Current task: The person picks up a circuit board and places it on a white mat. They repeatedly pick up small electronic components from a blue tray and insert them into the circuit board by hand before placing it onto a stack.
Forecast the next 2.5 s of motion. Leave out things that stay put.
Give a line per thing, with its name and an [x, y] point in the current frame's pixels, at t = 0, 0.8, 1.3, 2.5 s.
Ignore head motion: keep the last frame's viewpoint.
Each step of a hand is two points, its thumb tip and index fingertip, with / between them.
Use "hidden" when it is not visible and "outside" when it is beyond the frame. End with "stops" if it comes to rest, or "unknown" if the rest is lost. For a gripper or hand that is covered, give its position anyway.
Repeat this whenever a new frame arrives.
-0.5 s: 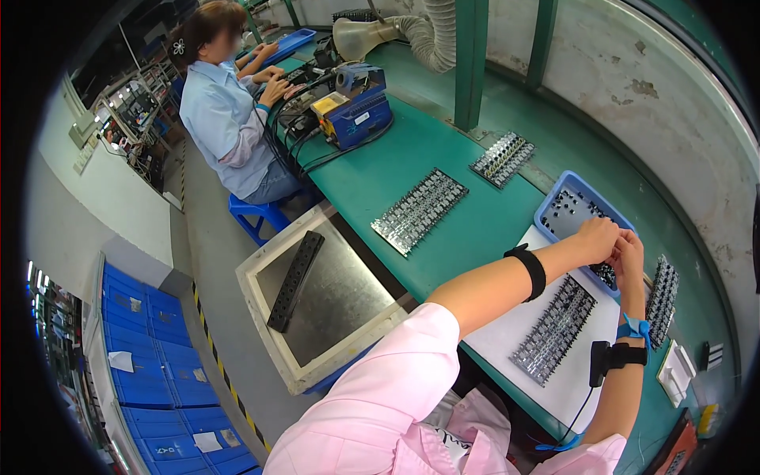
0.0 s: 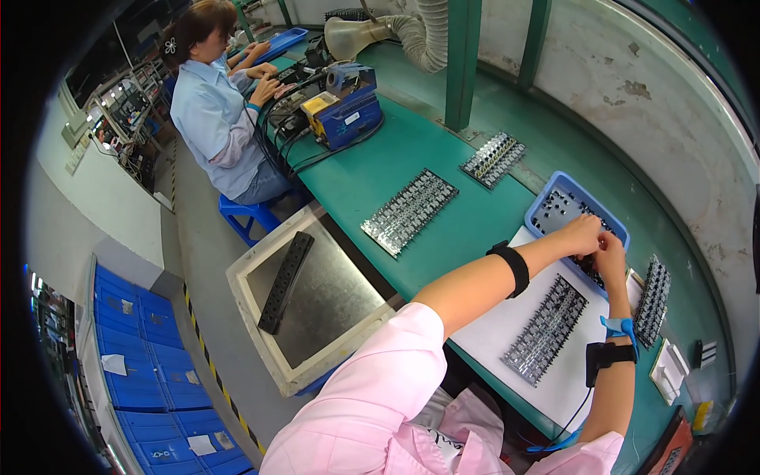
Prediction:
small black electronic component: hidden hidden [602, 233] [542, 389]
left hand: [593, 245]/[594, 239] [590, 248]/[590, 244] [582, 246]/[583, 244] [572, 247]/[572, 241]
right hand: [593, 244]/[596, 240] [606, 237]/[603, 235] [608, 236]/[608, 234] [545, 394]/[544, 387]

